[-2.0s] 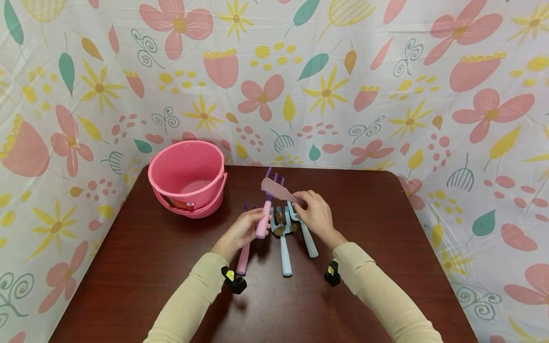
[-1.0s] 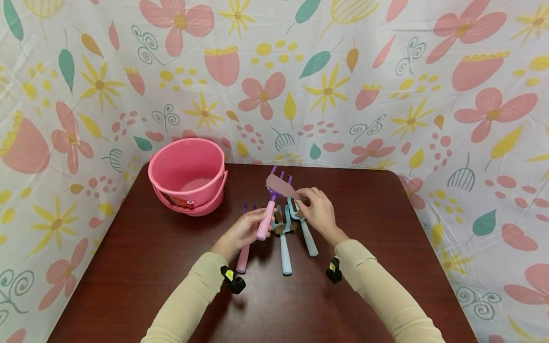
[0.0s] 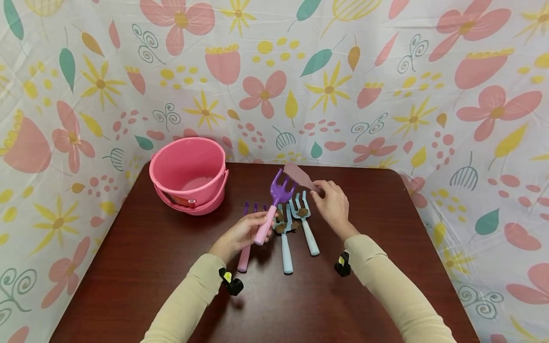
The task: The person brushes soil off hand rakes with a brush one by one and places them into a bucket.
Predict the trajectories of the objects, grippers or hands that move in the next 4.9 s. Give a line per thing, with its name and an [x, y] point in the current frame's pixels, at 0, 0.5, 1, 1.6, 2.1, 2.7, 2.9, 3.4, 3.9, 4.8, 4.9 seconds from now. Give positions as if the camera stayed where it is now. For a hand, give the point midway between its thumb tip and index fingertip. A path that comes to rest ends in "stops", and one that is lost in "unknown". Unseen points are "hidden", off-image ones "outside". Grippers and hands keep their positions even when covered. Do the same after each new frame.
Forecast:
pink brush: [308, 183] [298, 191] [293, 195] [304, 188] [312, 184] [315, 187] stops
purple hand rake with pink handle: [274, 207] [272, 206] [274, 206] [275, 207] [274, 210] [272, 207] [272, 208] [272, 209] [264, 203] [244, 183] [240, 180]
left hand: [282, 217] [280, 215] [282, 216] [283, 219] [281, 221] [278, 218] [277, 218] [276, 218] [266, 208] [241, 187] [238, 184]
right hand: [321, 188] [314, 198] [311, 201] [318, 195] [326, 192] [331, 195] [331, 196] stops

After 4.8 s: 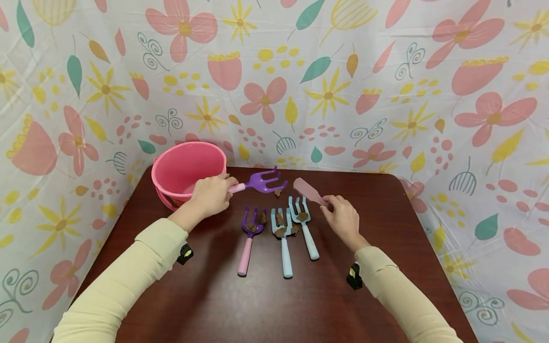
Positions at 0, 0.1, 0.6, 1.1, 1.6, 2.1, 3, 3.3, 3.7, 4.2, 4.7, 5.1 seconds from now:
purple hand rake with pink handle: [244, 186] [240, 183] [218, 168] [196, 165] [181, 167] [178, 173] [187, 180] [183, 186] [174, 188] stops
left hand: [242, 190] [238, 187] [216, 175] [193, 172] [178, 173] [177, 176] [190, 178] [189, 179] [181, 172] [182, 170] [204, 175] [224, 182]

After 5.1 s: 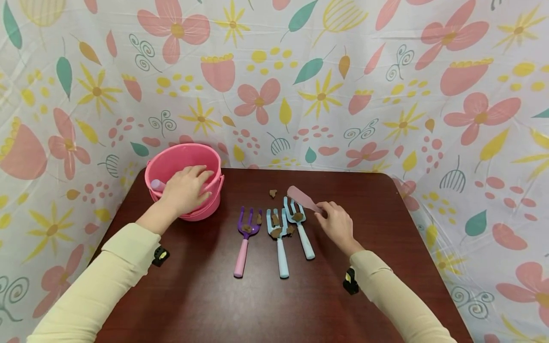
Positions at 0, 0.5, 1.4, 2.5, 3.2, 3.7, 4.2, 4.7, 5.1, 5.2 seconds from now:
purple hand rake with pink handle: [245, 240] [245, 240] [245, 240] [245, 240] [245, 239] [244, 239] [243, 239] [241, 236] [237, 232] [237, 230]
left hand: [219, 184] [241, 196] [255, 221] [254, 243] [254, 249] [251, 251] [248, 252] [243, 249] [238, 243] [237, 242]

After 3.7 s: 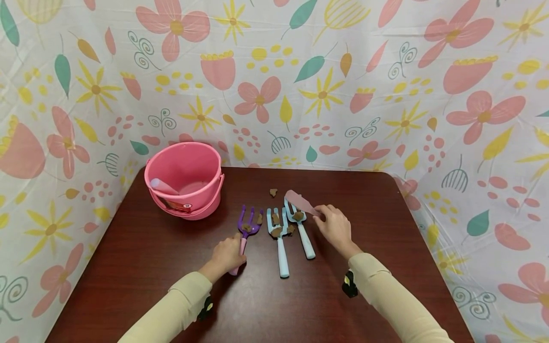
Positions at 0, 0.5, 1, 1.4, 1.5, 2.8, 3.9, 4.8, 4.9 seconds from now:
pink brush: [306, 206] [307, 206] [308, 206] [308, 206] [308, 206] [291, 206] [279, 213] [293, 210] [293, 210]
purple hand rake with pink handle: [244, 238] [244, 238] [241, 236] [238, 231] [237, 229] [246, 217] [259, 220] stops
left hand: [251, 250] [248, 252] [243, 249] [239, 243] [237, 241] [243, 227] [259, 226] [253, 227] [253, 228]
right hand: [323, 213] [324, 213] [324, 214] [324, 214] [324, 214] [308, 213] [296, 218] [309, 214] [310, 214]

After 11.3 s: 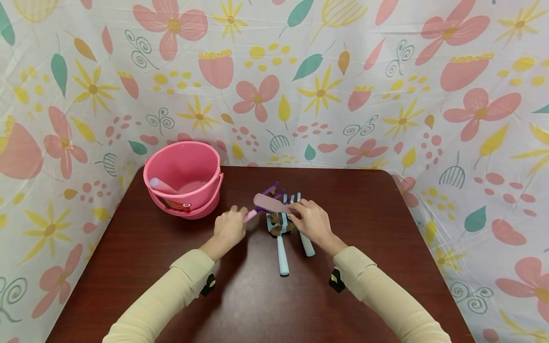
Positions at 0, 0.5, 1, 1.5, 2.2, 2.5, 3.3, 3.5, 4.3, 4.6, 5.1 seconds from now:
pink brush: [279, 207] [284, 206] [289, 204] [278, 208] [287, 203] [288, 202] [282, 207] [283, 205] [287, 203] [282, 205] [280, 210]

